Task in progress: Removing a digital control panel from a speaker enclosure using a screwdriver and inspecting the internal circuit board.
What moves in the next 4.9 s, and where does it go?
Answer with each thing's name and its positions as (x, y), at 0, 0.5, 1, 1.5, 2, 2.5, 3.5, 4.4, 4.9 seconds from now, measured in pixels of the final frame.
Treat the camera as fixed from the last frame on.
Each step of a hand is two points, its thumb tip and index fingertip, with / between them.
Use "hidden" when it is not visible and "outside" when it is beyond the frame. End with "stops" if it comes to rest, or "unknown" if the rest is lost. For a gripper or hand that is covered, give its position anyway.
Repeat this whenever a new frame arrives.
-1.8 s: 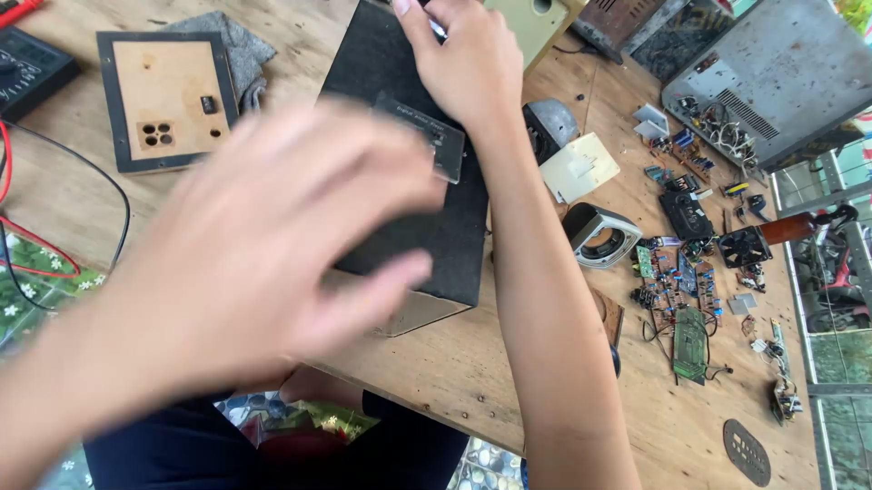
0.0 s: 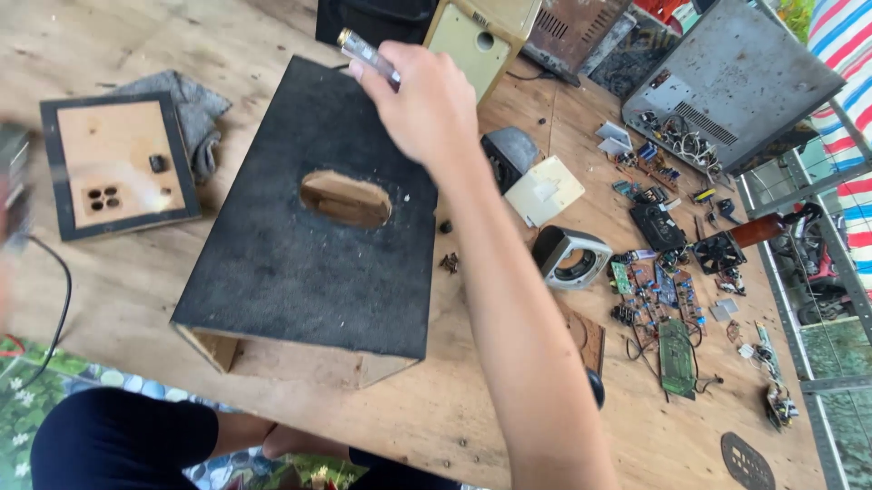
black wooden speaker enclosure: (320, 225) (320, 225) (320, 225) (321, 225) (312, 139) (311, 190) stops
clear-handled screwdriver with brass cap: (373, 61) (380, 70) (502, 139) (383, 385) (370, 236) (395, 279) (357, 278) (373, 288) (504, 266)
oval control panel housing: hidden hidden outside (231, 452) (262, 266) (245, 334) (318, 285) (301, 288) (370, 314)
small green circuit board with ribbon cable: hidden hidden hidden hidden hidden hidden (320, 295) (303, 292) (377, 318)
right hand: (356, 66)/(384, 97) (370, 74)/(374, 89) (477, 113)/(461, 165) (362, 365)/(366, 368) (354, 235)/(365, 218) (390, 289)/(400, 272) (367, 307)/(369, 296) (369, 308)/(378, 280) (488, 273)/(572, 263)

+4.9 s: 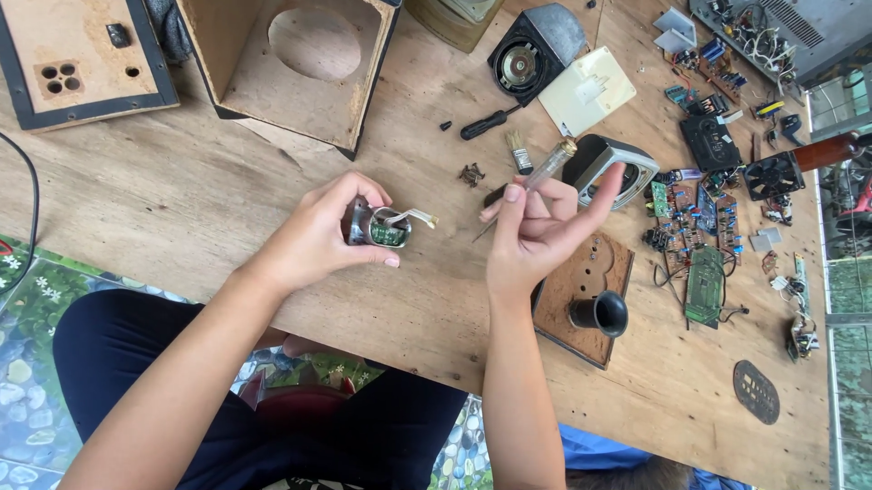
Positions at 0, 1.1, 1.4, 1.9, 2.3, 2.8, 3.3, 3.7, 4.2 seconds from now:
clear-handled screwdriver with brass cap: (538, 177) (444, 208) (442, 208) (438, 211) (426, 211) (437, 213) (429, 220) (435, 228) (432, 240)
left hand: (392, 264)/(373, 208) (386, 265)/(382, 218) (386, 266)/(382, 219) (384, 265)/(383, 222) (383, 265)/(383, 224) (384, 264)/(383, 223) (386, 268)/(380, 223) stops
right hand: (517, 186)/(623, 176) (428, 206)/(471, 176) (426, 209)/(467, 181) (420, 218)/(456, 189) (413, 221)/(435, 192) (423, 221)/(448, 189) (411, 229)/(436, 206) (420, 225)/(433, 224) (454, 199)/(448, 241)

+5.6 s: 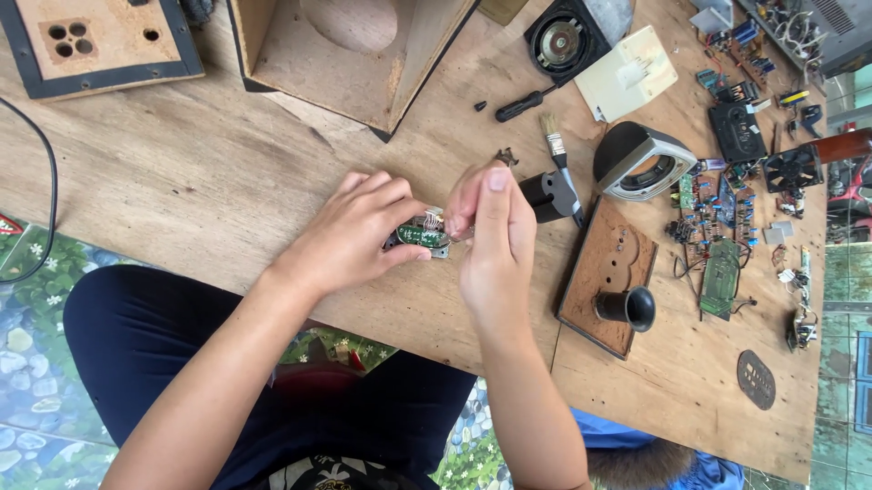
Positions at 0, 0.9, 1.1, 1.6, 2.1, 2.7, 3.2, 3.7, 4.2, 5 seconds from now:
clear-handled screwdriver with brass cap: (463, 237) (460, 228) (454, 236) (458, 241) (458, 235) (479, 229) (472, 232) (550, 203) (551, 210) (552, 219)
right hand: (502, 169)/(457, 217) (532, 144)/(499, 199) (549, 176)/(496, 224) (543, 178)/(498, 240) (485, 196)/(487, 244) (458, 234)/(500, 218) (472, 214)/(477, 220) (533, 187)/(532, 201) (436, 254)/(445, 249) (588, 154)/(564, 171)

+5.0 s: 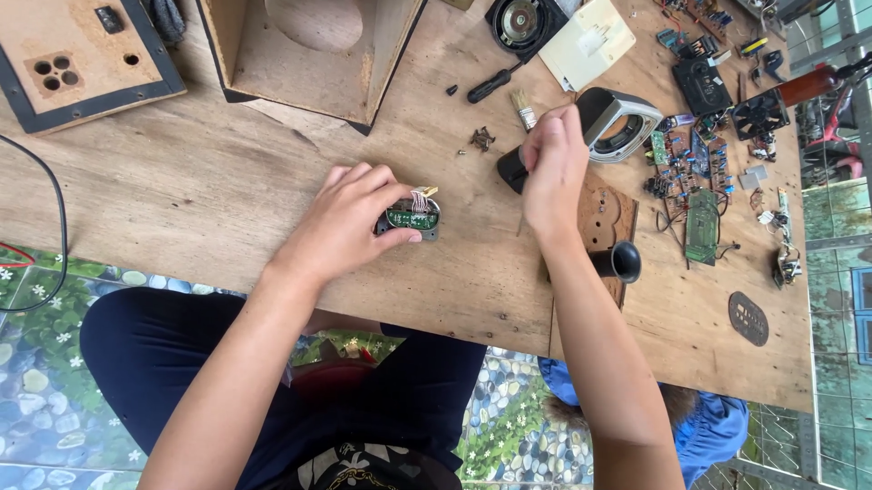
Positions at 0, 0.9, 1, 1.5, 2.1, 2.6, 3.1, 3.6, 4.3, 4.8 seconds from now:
clear-handled screwdriver with brass cap: (531, 184) (449, 177) (448, 177) (432, 189) (431, 190) (430, 189) (430, 187) (429, 186) (415, 191) (425, 185)
right hand: (556, 118)/(536, 137) (435, 185)/(440, 166) (434, 186)/(438, 166) (425, 194)/(417, 172) (426, 195)/(417, 173) (417, 194)/(436, 197) (416, 201)/(418, 195) (417, 197)/(431, 177) (413, 173)/(437, 177) (421, 202)/(422, 180)

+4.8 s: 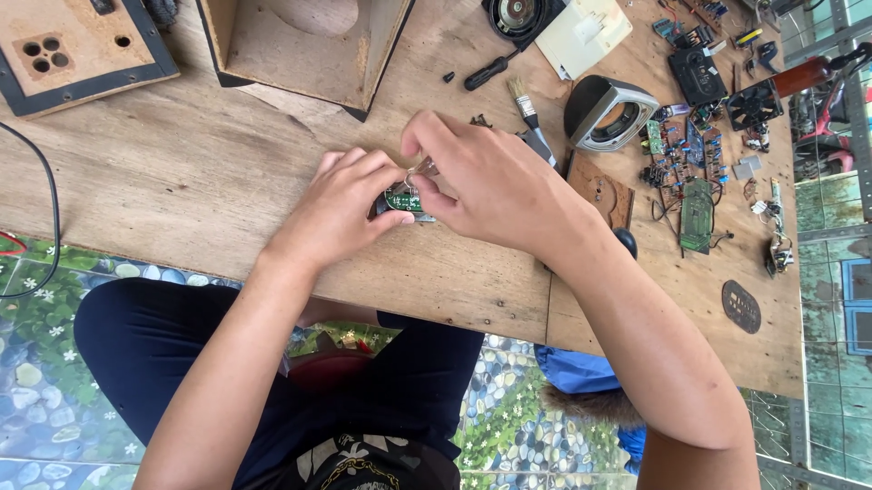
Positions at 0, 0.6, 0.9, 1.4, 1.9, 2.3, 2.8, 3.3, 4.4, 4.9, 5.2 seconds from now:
clear-handled screwdriver with brass cap: (424, 167) (421, 174) (420, 175) (461, 145) (407, 208) (400, 204) (410, 194) stops
oval control panel housing: (402, 201) (408, 202) (407, 201) (408, 200) (387, 203) stops
left hand: (406, 225)/(410, 186) (408, 224)/(414, 182) (407, 224)/(413, 183) (405, 224)/(410, 187) (400, 223)/(401, 195) (396, 223)/(397, 199) (400, 224)/(399, 195) (400, 225)/(399, 196) (398, 220)/(399, 191) stops
right hand: (420, 184)/(421, 162) (426, 158)/(431, 163) (430, 159)/(435, 163) (437, 152)/(427, 154) (410, 207)/(408, 197) (408, 210)/(409, 201) (406, 202)/(409, 198) stops

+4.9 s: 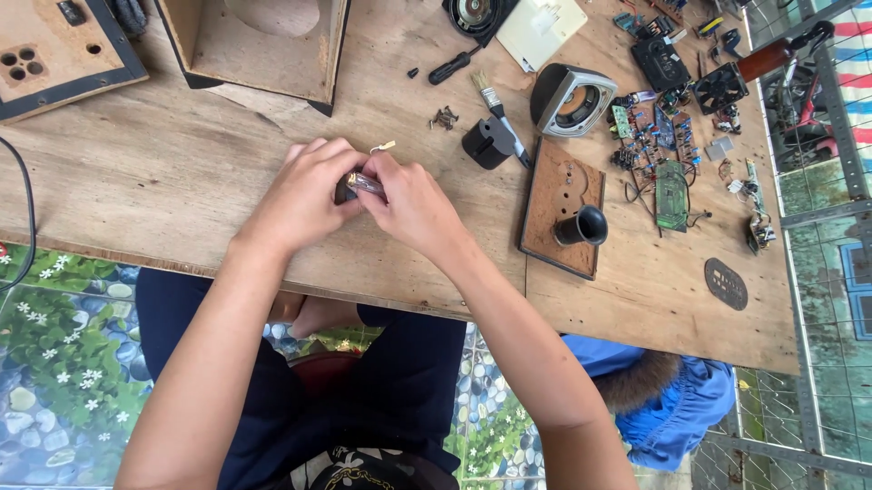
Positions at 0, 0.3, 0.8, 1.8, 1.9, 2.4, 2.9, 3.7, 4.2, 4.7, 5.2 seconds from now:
clear-handled screwdriver with brass cap: (369, 184) (369, 183) (372, 187) (371, 188) (370, 189) (460, 157) (476, 114) (438, 171) (459, 154) (462, 147) (446, 159)
oval control panel housing: (346, 192) (346, 190) (349, 191) (348, 191) (348, 191) (373, 182) (372, 183) (364, 181) (356, 157) stops
small green circuit board with ribbon cable: hidden hidden hidden hidden hidden (373, 182) (374, 183) (384, 175) (419, 162) (401, 174) (393, 189)
left hand: (367, 207)/(366, 174) (365, 211)/(367, 172) (366, 208)/(367, 172) (365, 208)/(366, 178) (365, 210)/(364, 178) (369, 207)/(372, 163) (371, 209)/(372, 164) (376, 208)/(379, 154) (361, 187)/(354, 134) (353, 175)/(343, 125) (353, 176)/(342, 127)
right hand: (364, 195)/(368, 182) (367, 193)/(368, 182) (363, 196)/(369, 182) (366, 198)/(368, 183) (365, 198)/(367, 181) (441, 152)/(441, 152) (462, 98)/(455, 105) (407, 154)/(409, 153) (435, 138)/(447, 126) (428, 148)/(443, 115) (439, 153)/(419, 146)

